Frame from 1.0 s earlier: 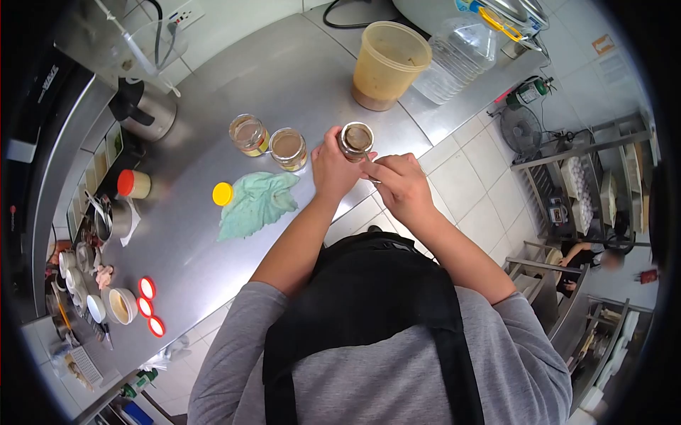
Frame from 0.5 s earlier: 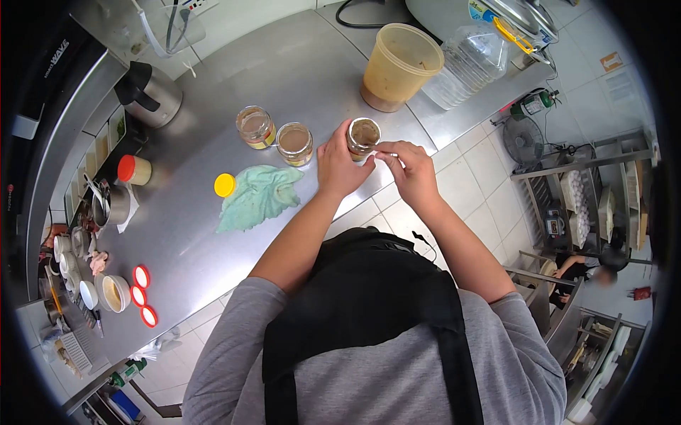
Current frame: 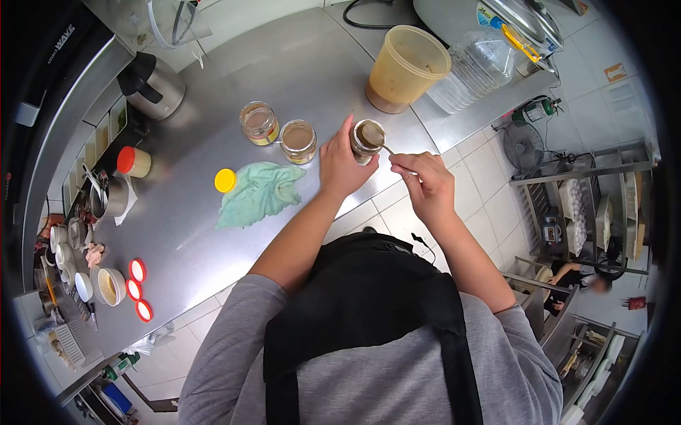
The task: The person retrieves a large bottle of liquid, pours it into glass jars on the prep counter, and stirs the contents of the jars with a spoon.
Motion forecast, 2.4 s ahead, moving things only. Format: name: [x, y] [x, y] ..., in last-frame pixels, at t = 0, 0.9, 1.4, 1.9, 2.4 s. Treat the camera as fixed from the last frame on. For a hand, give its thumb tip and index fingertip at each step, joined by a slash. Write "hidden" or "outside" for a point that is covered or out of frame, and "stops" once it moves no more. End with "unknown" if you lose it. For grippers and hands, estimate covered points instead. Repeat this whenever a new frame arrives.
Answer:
metal spoon: [386, 149] [387, 122] [384, 117] [381, 124] [382, 136]
right hand: [392, 168]/[391, 159] [393, 112]/[398, 112] [388, 104]/[389, 108] [394, 122]/[393, 119] [384, 138]/[382, 134]

